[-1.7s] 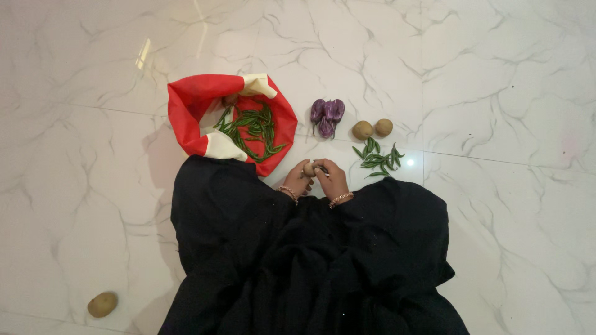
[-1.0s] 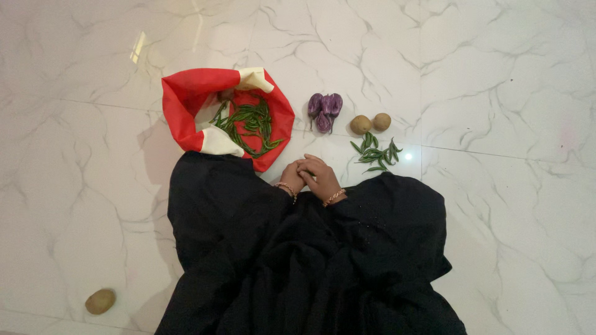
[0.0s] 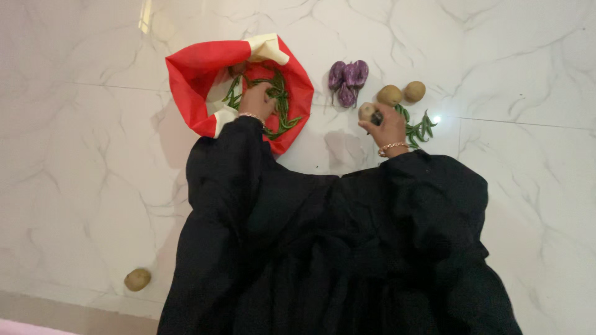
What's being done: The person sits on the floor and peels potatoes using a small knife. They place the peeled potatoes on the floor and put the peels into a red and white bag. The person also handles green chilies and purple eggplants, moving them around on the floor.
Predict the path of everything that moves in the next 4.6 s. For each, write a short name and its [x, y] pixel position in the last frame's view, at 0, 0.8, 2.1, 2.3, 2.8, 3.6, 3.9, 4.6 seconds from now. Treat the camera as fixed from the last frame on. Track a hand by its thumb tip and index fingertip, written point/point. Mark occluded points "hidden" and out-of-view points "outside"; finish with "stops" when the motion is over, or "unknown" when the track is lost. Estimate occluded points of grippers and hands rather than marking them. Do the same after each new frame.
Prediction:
small round potato: [367, 112] [405, 84] [411, 83] stops
pale oblong potato: hidden hidden [308, 135] [315, 148] [325, 165] [308, 136] [328, 148] [328, 146]
small grey checked cloth: [376, 118] hidden [346, 152] [339, 157] [337, 160] [427, 126] [330, 161] [327, 164]
left hand: [273, 101]/[270, 88] [247, 126]/[242, 118] [305, 145]/[304, 118] [312, 148]/[318, 126] [327, 139]/[336, 159] [304, 133]/[308, 129] [320, 130]/[333, 134] [320, 131]/[336, 139]
right hand: [360, 123]/[375, 106] [411, 85]/[411, 82] [349, 158]/[357, 145] [343, 161]/[350, 146] [333, 160]/[333, 151] [437, 127]/[438, 120] [340, 162]/[335, 153] [333, 160]/[327, 154]

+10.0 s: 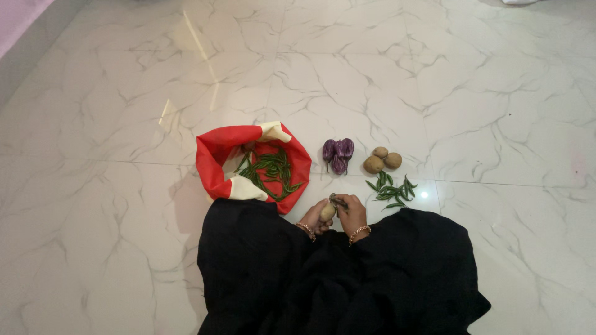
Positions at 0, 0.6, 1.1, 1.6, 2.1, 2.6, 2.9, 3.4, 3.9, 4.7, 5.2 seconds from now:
pale oblong potato: [327, 212] [325, 210] [321, 213] [323, 212] [324, 211] [324, 211] [320, 203] [316, 204] [319, 204] [325, 212] [325, 212]
small grey checked cloth: [338, 201] [334, 202] [326, 204] [326, 204] [332, 203] [330, 202] [319, 210] [319, 208] [319, 212] [339, 202] [336, 202]
left hand: [323, 196]/[330, 212] [323, 194]/[330, 208] [317, 197]/[328, 213] [319, 194]/[329, 209] [317, 195]/[330, 209] [314, 193]/[331, 210] [310, 189]/[327, 204] [310, 190]/[325, 201] [313, 191]/[326, 203] [319, 194]/[331, 206] [319, 195]/[329, 205]
right hand: [337, 206]/[335, 197] [338, 207]/[333, 198] [331, 210]/[325, 202] [333, 212]/[325, 204] [335, 206]/[330, 201] [335, 208]/[328, 200] [328, 210]/[322, 205] [326, 208]/[319, 202] [326, 210]/[319, 202] [335, 203]/[336, 198] [335, 204]/[336, 199]

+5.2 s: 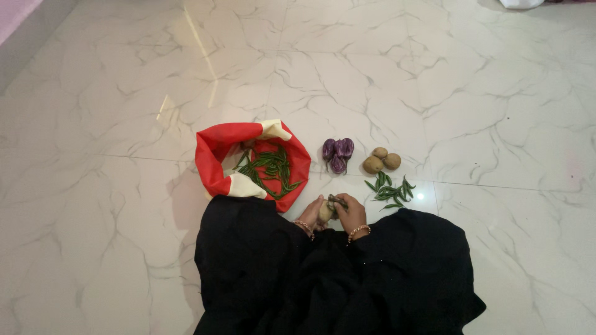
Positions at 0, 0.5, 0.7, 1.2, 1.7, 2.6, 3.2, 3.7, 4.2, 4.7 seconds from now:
pale oblong potato: [325, 212] [326, 212] [320, 199] [319, 201] [321, 200] [323, 202] stops
small grey checked cloth: [336, 202] [336, 202] [321, 210] stops
left hand: [319, 195]/[329, 205] [320, 195]/[331, 206] [314, 192]/[323, 200] [316, 195]/[321, 195] [314, 194]/[323, 199] [316, 194]/[325, 199] [322, 198]/[329, 197] [314, 189]/[329, 197] [319, 194]/[331, 200] [319, 192]/[334, 202]
right hand: [335, 204]/[336, 199] [335, 205]/[336, 197] [326, 212]/[324, 203] [327, 215]/[323, 205] [329, 213]/[322, 205] [330, 215]/[321, 204] [328, 210]/[325, 202] [328, 212]/[327, 205] [328, 214]/[326, 207] [332, 215]/[329, 207]

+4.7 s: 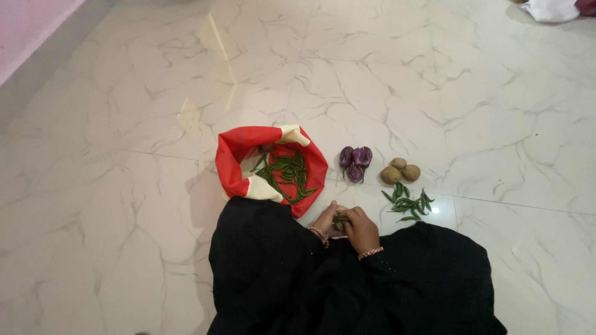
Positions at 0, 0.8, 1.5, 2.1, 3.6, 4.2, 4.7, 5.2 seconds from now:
pale oblong potato: [340, 213] [343, 222] [334, 215] [342, 216] [335, 215] [343, 209] [357, 204] [404, 176]
small grey checked cloth: [339, 221] [354, 213] [339, 221] [347, 213] [345, 208] [357, 201] [369, 198] [419, 173]
left hand: [335, 199]/[350, 209] [336, 203]/[350, 215] [328, 201]/[342, 211] [338, 213]/[341, 207] [330, 202]/[342, 218] [333, 200]/[340, 215] [333, 201]/[335, 199] [295, 165]/[295, 162]
right hand: [347, 223]/[345, 215] [356, 216]/[356, 208] [346, 224]/[344, 215] [350, 217]/[352, 210] [347, 212]/[347, 202] [351, 206]/[352, 204] [358, 204]/[364, 197] [409, 173]/[412, 175]

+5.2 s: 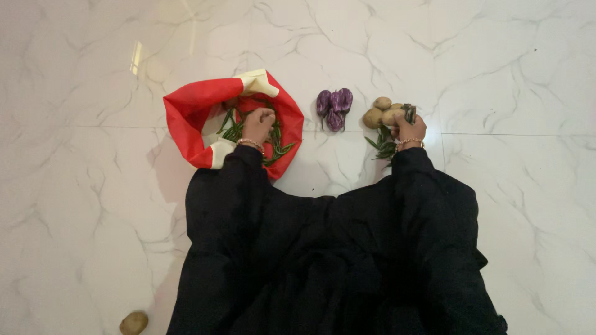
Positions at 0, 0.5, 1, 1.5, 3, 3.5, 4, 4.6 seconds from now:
pale oblong potato: [393, 116] [397, 110] [407, 139] stops
small grey checked cloth: [409, 113] [413, 97] [388, 146] [373, 144] [322, 175] [316, 171] [321, 170] [330, 173]
small brownish potato: [230, 102] hidden hidden hidden [320, 166] [316, 161] [319, 162] [327, 171]
left hand: [271, 117]/[271, 112] [247, 107]/[237, 96] [249, 99]/[245, 90] [251, 107]/[248, 96] [314, 154]/[328, 167] [307, 150]/[322, 162] [313, 150]/[325, 164] [325, 153]/[336, 166]
right hand: [397, 114]/[401, 115] [410, 101]/[413, 99] [390, 144]/[390, 140] [372, 148]/[378, 141] [327, 182]/[323, 171] [321, 181]/[316, 171] [328, 178]/[323, 168] [335, 173]/[331, 159]

